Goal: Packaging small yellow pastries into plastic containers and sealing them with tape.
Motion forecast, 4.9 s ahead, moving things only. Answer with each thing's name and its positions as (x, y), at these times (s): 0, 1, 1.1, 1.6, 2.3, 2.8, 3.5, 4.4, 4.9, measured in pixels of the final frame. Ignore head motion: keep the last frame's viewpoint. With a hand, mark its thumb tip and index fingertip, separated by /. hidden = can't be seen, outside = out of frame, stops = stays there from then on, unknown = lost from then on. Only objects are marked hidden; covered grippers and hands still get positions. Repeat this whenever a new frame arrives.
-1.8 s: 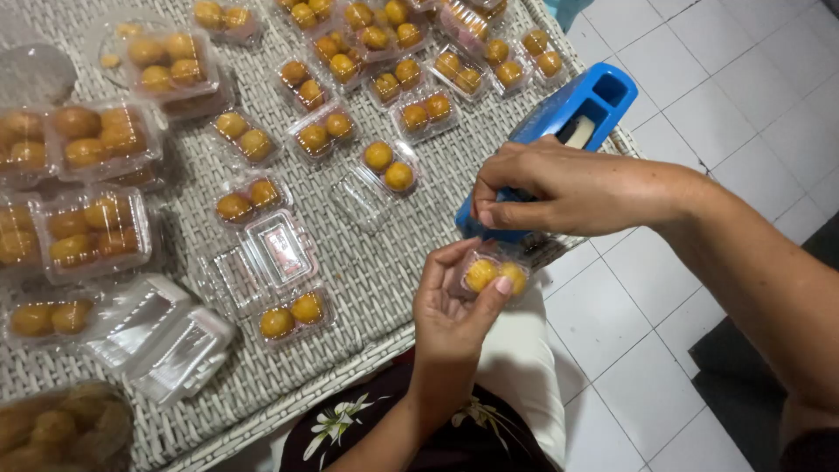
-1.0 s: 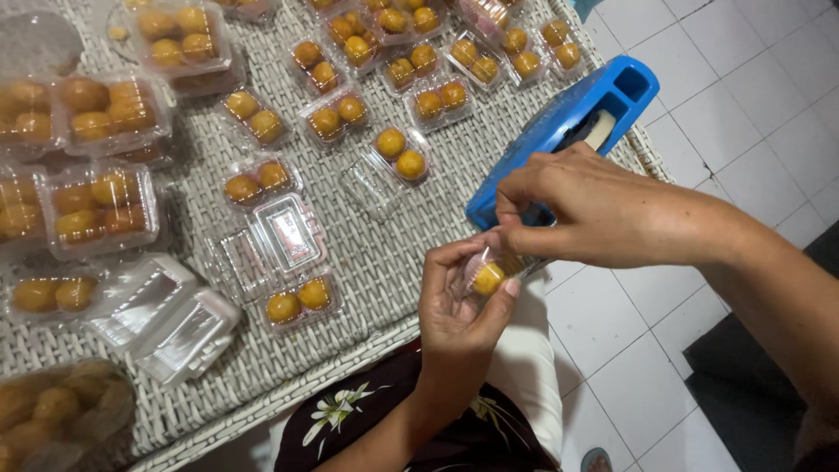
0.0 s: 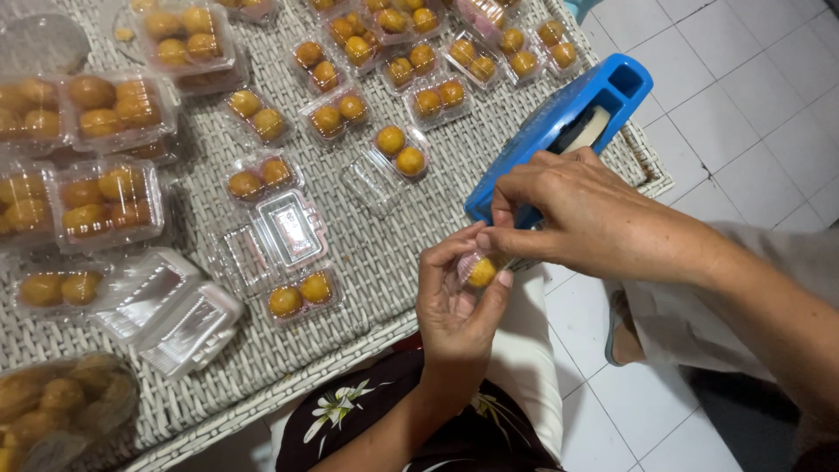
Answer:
right hand: (482, 239)/(512, 242) (482, 236)/(509, 244) (484, 236)/(508, 243) (475, 240)/(491, 220) (482, 237)/(492, 223) (477, 246)/(502, 240) (498, 235)/(507, 240) (485, 242)/(499, 236) (498, 226)/(504, 225)

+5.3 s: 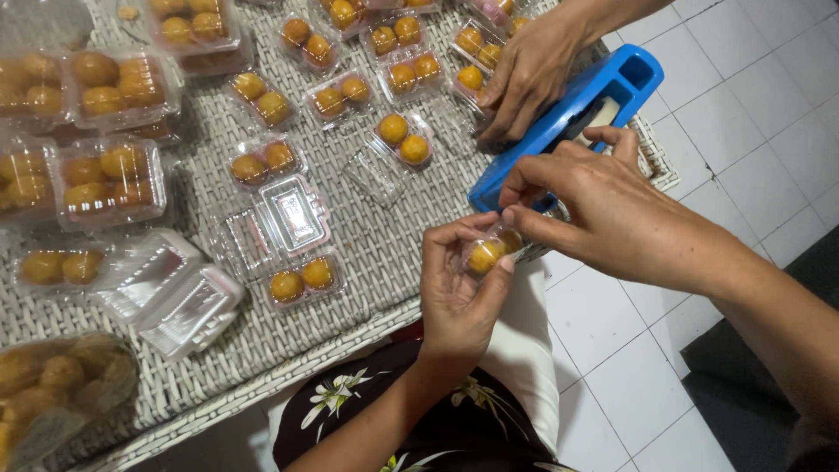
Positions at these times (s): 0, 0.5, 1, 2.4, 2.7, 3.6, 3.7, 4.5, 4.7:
small clear plastic container with two yellow pastries: (490, 250) (486, 248) (488, 246) (490, 256) (489, 253) (471, 249) (469, 248) (423, 301) (414, 306)
left hand: (506, 260)/(478, 240) (500, 257)/(473, 239) (501, 259)/(476, 239) (502, 270)/(482, 248) (502, 265)/(477, 245) (487, 255)/(464, 237) (485, 254)/(460, 234) (437, 321)/(411, 287) (427, 324)/(405, 299)
right hand: (503, 217)/(513, 222) (499, 210)/(500, 207) (529, 183)/(513, 178) (532, 193)/(540, 206) (540, 192)/(527, 206) (538, 187)/(543, 213) (529, 189)/(529, 211) (464, 261)/(508, 283) (451, 269)/(490, 294)

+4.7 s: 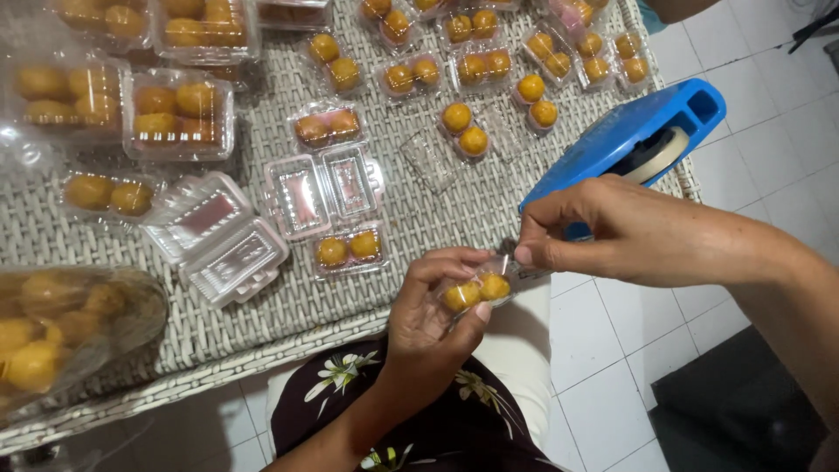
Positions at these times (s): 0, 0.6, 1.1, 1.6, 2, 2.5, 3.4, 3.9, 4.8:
small clear plastic container with two yellow pastries: (476, 288) (471, 280) (467, 282) (467, 286) (466, 275) (468, 270) (467, 273) (472, 268) (470, 265)
piece of clear adhesive tape: (507, 254) (494, 258) (489, 258) (489, 255) (491, 254) (493, 254) (495, 249) stops
left hand: (484, 308)/(470, 280) (464, 292)/(469, 280) (469, 296)/(465, 282) (475, 300)/(466, 282) (475, 294)/(466, 282) (475, 285)/(462, 278) (468, 278)/(451, 263) (463, 275)/(450, 263) (462, 273)/(445, 257)
right hand: (513, 258)/(546, 289) (503, 268)/(523, 290) (493, 268)/(518, 281) (490, 260)/(529, 279) (491, 271)/(534, 284) (491, 278)/(528, 289) (488, 269)/(523, 282) (504, 260)/(518, 278) (504, 254)/(525, 269)

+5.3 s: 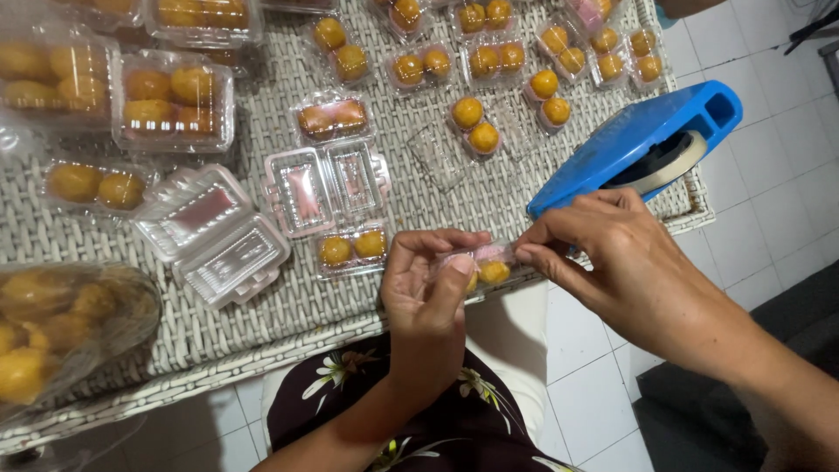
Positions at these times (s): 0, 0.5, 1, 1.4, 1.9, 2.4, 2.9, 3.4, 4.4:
left hand: (464, 266)/(448, 255) (463, 264)/(449, 258) (458, 258)/(454, 254) (459, 257)/(456, 253) (457, 254)/(454, 250) (456, 255)/(447, 252) (459, 260)/(451, 250) (466, 261)/(462, 257) (442, 247)/(441, 244)
right hand: (519, 265)/(523, 262) (517, 262)/(517, 244) (521, 260)/(506, 241) (518, 252)/(513, 248) (515, 256)/(519, 249) (513, 261)/(507, 248) (510, 259)/(510, 236) (484, 265)/(491, 259) (517, 242)/(514, 245)

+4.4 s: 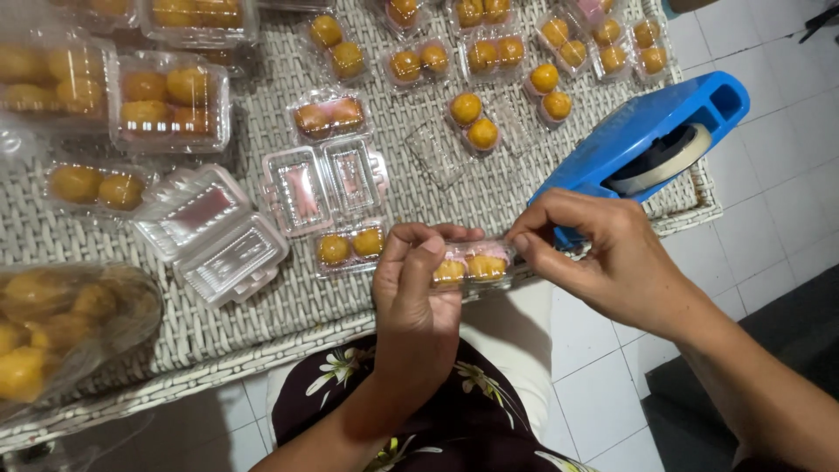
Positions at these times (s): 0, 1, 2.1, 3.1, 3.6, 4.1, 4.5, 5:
small clear plastic container with two yellow pastries: (469, 266) (473, 267) (497, 279) (500, 285) (493, 277) (484, 299) (474, 298) (470, 303)
left hand: (438, 246)/(437, 243) (447, 240)/(466, 245) (455, 244)/(484, 262) (483, 253)/(483, 250) (493, 275)/(485, 245) (497, 299)/(485, 268) (483, 291)/(473, 267) (481, 296)/(472, 272)
right hand: (514, 241)/(511, 244) (516, 244)/(516, 247) (517, 247)/(515, 258) (516, 258)/(517, 268) (518, 244)/(518, 260) (493, 265)/(493, 274) (473, 264)/(483, 269) (475, 275)/(477, 275)

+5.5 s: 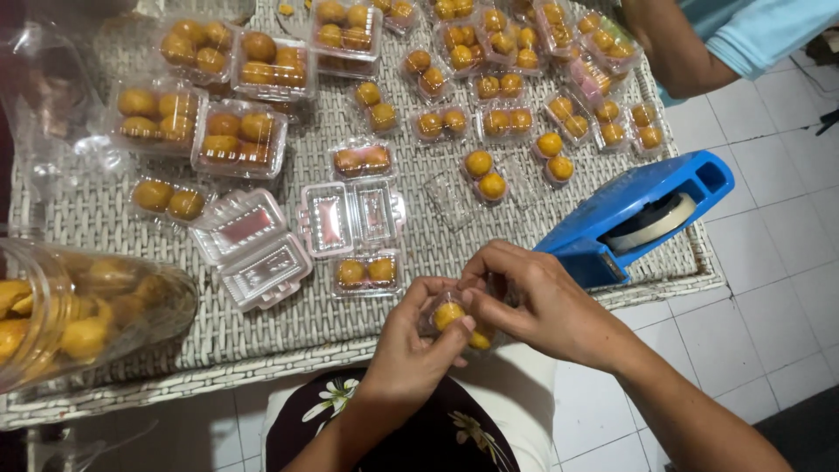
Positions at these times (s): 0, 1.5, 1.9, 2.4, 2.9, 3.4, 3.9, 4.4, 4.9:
small clear plastic container with two yellow pastries: (460, 324) (373, 302) (277, 297) (357, 269) (382, 279) (393, 323) (406, 333) (434, 337) (469, 344)
left hand: (471, 321)/(464, 296) (356, 296)/(354, 276) (245, 307)/(244, 282) (337, 273)/(332, 245) (373, 288)/(357, 271) (395, 291)/(402, 293) (409, 303)/(412, 299) (436, 308)/(441, 307) (473, 312)/(470, 315)
right hand: (467, 298)/(472, 292) (578, 80)/(613, 105) (323, 145)/(354, 177) (455, 198)/(454, 211) (404, 242)/(402, 251) (408, 283)/(410, 293) (428, 296)/(425, 300) (469, 309)/(459, 301) (645, 246)/(625, 227)

